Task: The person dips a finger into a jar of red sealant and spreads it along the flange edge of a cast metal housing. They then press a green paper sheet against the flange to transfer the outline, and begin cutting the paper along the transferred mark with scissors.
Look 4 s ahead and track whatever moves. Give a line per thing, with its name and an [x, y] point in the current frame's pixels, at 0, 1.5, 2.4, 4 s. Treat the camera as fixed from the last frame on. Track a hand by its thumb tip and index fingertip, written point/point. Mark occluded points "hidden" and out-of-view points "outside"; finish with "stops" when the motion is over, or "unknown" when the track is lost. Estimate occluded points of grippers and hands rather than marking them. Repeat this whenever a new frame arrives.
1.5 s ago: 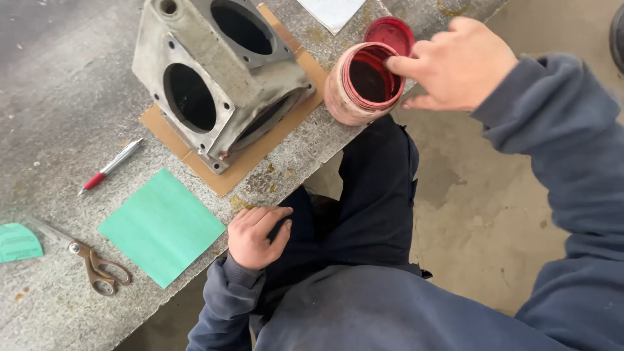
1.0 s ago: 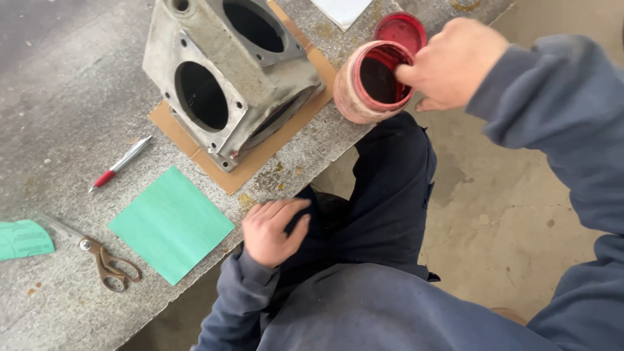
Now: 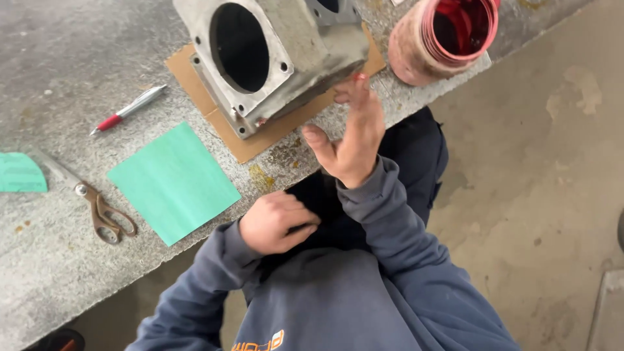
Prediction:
left hand: [311, 231]/[313, 225] [283, 239]/[293, 225] stops
right hand: [302, 128]/[366, 72] [285, 109]/[343, 57] [281, 106]/[337, 51] [289, 97]/[349, 49]

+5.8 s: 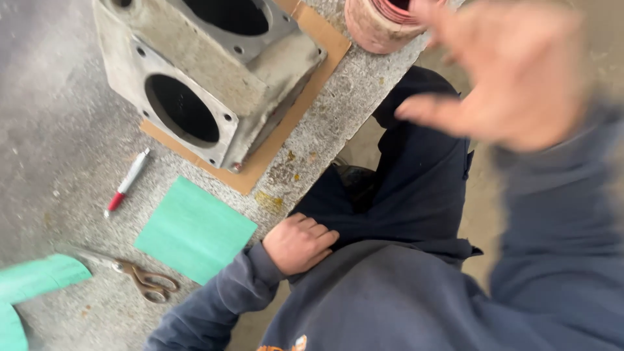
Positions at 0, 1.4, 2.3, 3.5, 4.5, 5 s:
left hand: [330, 252]/[333, 236] [332, 249]/[340, 224] stops

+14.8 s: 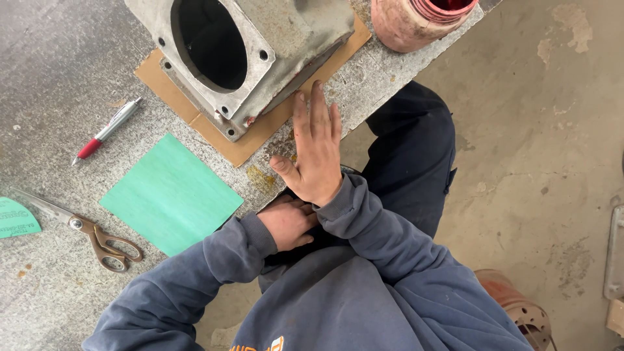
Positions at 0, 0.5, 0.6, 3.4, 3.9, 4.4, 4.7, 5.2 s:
left hand: [308, 242]/[320, 215] [307, 242]/[318, 218] [307, 242]/[318, 218] [280, 239]/[273, 235] [276, 243]/[272, 233] [277, 236]/[274, 229] [276, 235]/[273, 228] [271, 247]/[271, 237]
right hand: [271, 161]/[302, 94] [271, 160]/[305, 93] [271, 159]/[303, 93] [391, 115]/[396, 88] unknown

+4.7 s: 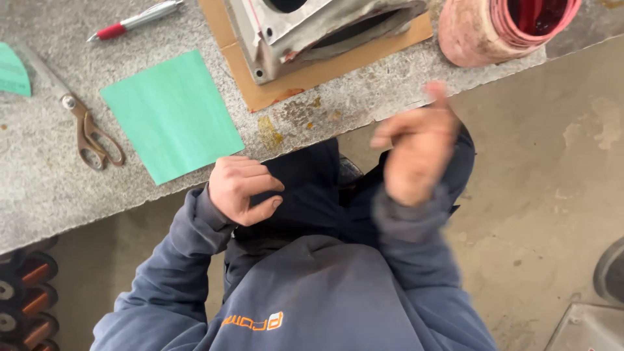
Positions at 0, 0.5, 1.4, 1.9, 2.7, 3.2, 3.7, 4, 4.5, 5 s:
left hand: [276, 199]/[276, 190] [268, 206]/[271, 197] [276, 203]/[275, 196] [287, 203]/[287, 199] [285, 197]/[289, 193] [285, 193]/[290, 189] stops
right hand: [427, 164]/[443, 84] [306, 127]/[330, 63] [318, 116]/[348, 71] [387, 79]/[338, 68] [377, 75]/[326, 68] [372, 80]/[321, 69] [369, 77]/[316, 64] [368, 71]/[314, 61] [373, 67]/[314, 58] [376, 63]/[324, 53]

